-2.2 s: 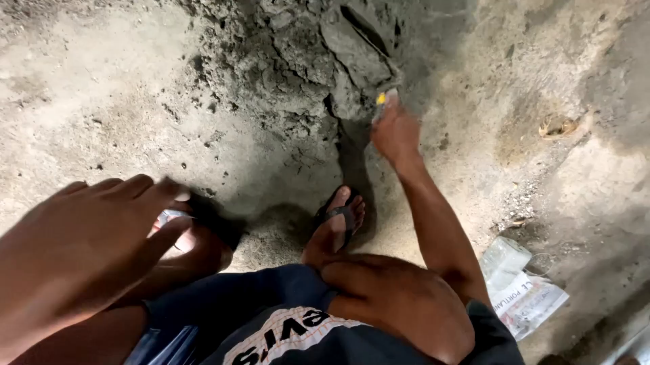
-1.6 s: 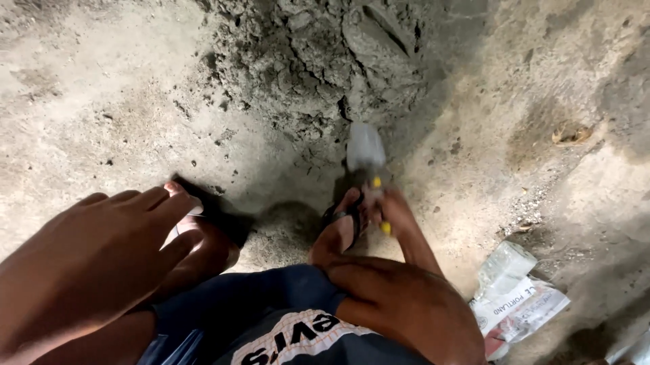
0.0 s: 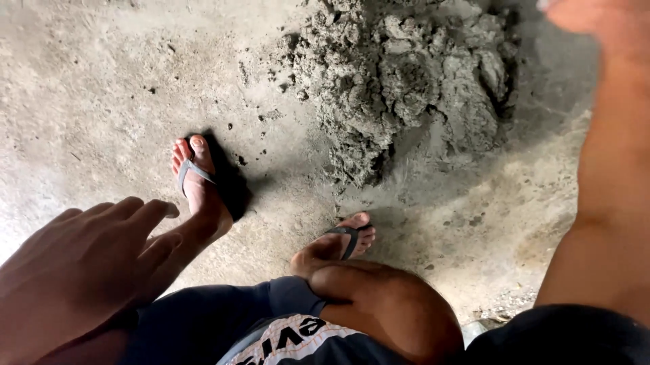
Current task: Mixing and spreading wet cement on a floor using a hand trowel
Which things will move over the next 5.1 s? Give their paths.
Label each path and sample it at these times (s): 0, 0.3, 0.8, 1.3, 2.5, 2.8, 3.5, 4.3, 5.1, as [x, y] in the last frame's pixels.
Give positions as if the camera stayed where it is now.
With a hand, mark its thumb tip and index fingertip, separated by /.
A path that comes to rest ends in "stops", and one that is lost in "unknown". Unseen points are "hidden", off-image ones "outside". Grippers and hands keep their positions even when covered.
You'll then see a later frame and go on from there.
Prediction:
hand trowel with yellow and black handle: hidden [498, 55] [557, 150] [461, 152] [592, 155] [560, 142] [558, 83] [454, 232] [499, 169]
left hand: [185, 246]/[173, 227] [162, 269]/[154, 249] [200, 213]/[191, 188] [239, 195]/[239, 167] [218, 218]/[231, 182] [229, 215]/[249, 178] [218, 224]/[221, 193] [221, 212]/[231, 177] [224, 257]/[216, 231]

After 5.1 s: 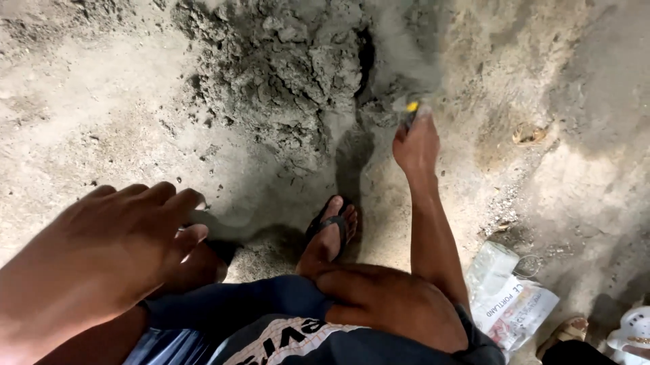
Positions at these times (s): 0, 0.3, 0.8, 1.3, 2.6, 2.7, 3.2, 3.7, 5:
hand trowel with yellow and black handle: [404, 91] [403, 163] [408, 101] [421, 113] [415, 79] [444, 72] [425, 87] [372, 79] [415, 116]
left hand: [199, 247]/[183, 230] [187, 227]/[178, 211] [183, 250]/[177, 227] [199, 220]/[201, 186] [211, 210]/[197, 192] [212, 206]/[200, 191] [208, 207]/[198, 185] [218, 208]/[208, 185] [219, 185]/[213, 171]
right hand: [415, 123]/[406, 124] [390, 191]/[391, 203] [400, 116]/[405, 122] [397, 150]/[397, 150] [406, 109]/[410, 116] [412, 104]/[414, 113] [400, 123]/[393, 141] [365, 109]/[362, 121] [410, 126]/[419, 131]

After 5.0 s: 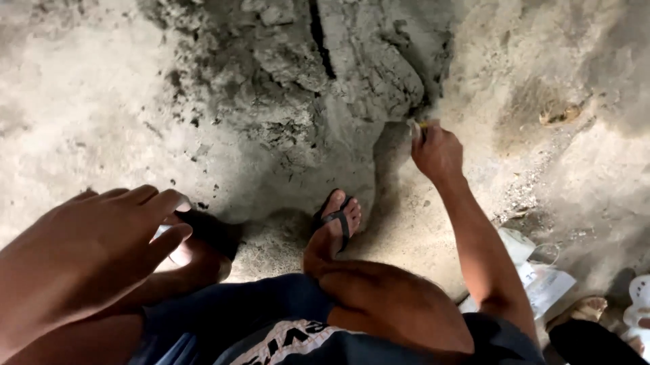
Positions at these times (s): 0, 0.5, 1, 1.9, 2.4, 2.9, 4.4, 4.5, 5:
hand trowel with yellow and black handle: [420, 114] outside [510, 21] [449, 67] hidden hidden [444, 77] [422, 95] [514, 58]
left hand: [184, 239]/[180, 216] [159, 270]/[162, 249] [176, 312]/[167, 259] [170, 225]/[167, 201] [167, 259]/[166, 235] [150, 263]/[149, 245] [153, 242]/[158, 225] [161, 241]/[162, 217] [179, 272]/[166, 248]
right hand: [414, 126]/[425, 130] [562, 22]/[567, 43] outside [482, 99]/[488, 109] unknown

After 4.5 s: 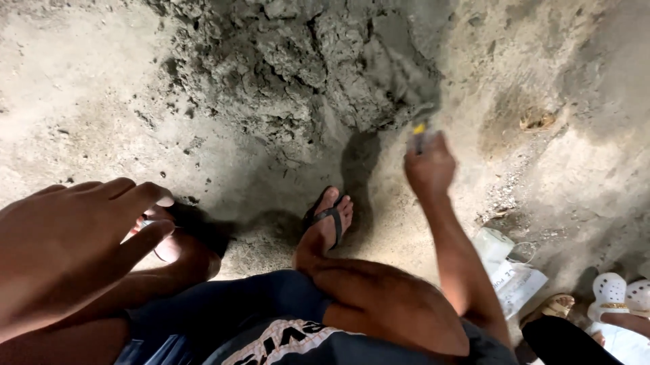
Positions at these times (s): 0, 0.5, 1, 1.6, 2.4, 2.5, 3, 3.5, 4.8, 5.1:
hand trowel with yellow and black handle: [421, 96] [506, 65] [436, 65] [440, 126] [413, 102] [415, 111] [446, 199] [432, 108] [452, 17] [439, 70]
left hand: [170, 229]/[168, 206] [189, 261]/[175, 237] [157, 239]/[151, 228] [159, 234]/[155, 220] [191, 239]/[177, 221] [191, 243]/[178, 224] [159, 234]/[152, 222] [157, 249]/[159, 226] [146, 278]/[138, 259] [155, 266]/[144, 250]
right hand: [418, 133]/[428, 137] [500, 117]/[495, 113] [444, 85]/[439, 79] [428, 164]/[428, 172] [390, 145]/[390, 142] [397, 146]/[400, 149] [432, 205]/[428, 210] [412, 132]/[415, 133] [479, 36]/[492, 40] [443, 96]/[453, 89]

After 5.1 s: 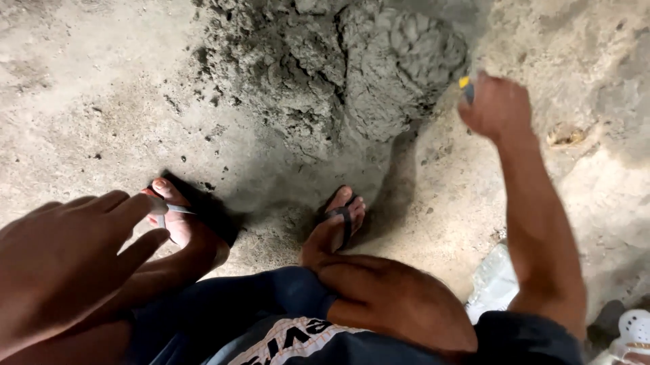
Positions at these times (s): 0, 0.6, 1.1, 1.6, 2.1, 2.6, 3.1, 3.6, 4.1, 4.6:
hand trowel with yellow and black handle: [462, 73] [435, 147] [327, 171] [411, 137] [478, 114] [412, 117] [431, 127] [433, 131] [447, 127] [327, 131]
left hand: [162, 240]/[153, 223] [191, 226]/[174, 205] [197, 219]/[188, 202] [176, 230]/[160, 229] [177, 230]/[150, 232] [175, 218]/[148, 229] [181, 223]/[176, 205] [186, 238]/[175, 214] [186, 241]/[177, 218] [190, 250]/[183, 229]
right hand: [465, 99]/[476, 93] [411, 198]/[419, 195] [332, 201]/[331, 207] [396, 184]/[394, 184] [419, 162]/[424, 165] [392, 160]/[394, 159] [407, 184]/[404, 185] [417, 154]/[424, 161] [413, 180]/[419, 179] [327, 155]/[329, 157]

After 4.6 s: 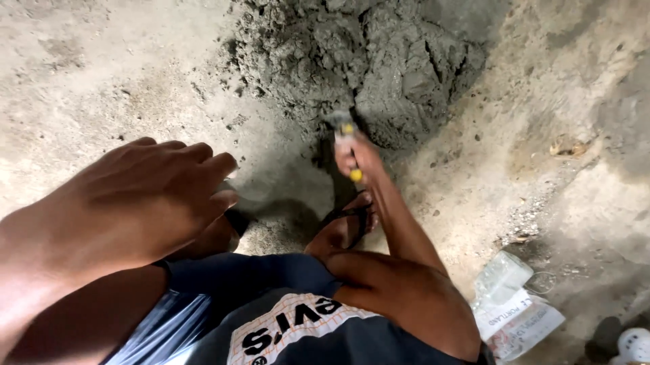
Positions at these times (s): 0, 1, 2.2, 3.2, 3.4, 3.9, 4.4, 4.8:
hand trowel with yellow and black handle: [343, 122] [440, 118] outside [435, 29] [461, 70] [448, 94] [473, 64] [432, 69]
left hand: [227, 205]/[219, 187] [215, 181]/[206, 177] [219, 195]/[218, 168] [206, 226]/[189, 219] [218, 209]/[203, 190] [257, 162]/[239, 164] [238, 181]/[231, 178] [223, 171]/[210, 174]
right hand: [342, 145]/[344, 147] [409, 152]/[414, 161] outside/[562, 8] [463, 50]/[480, 46] [481, 107]/[489, 100] [456, 126]/[465, 143] [487, 103]/[495, 114] [437, 97]/[454, 103]

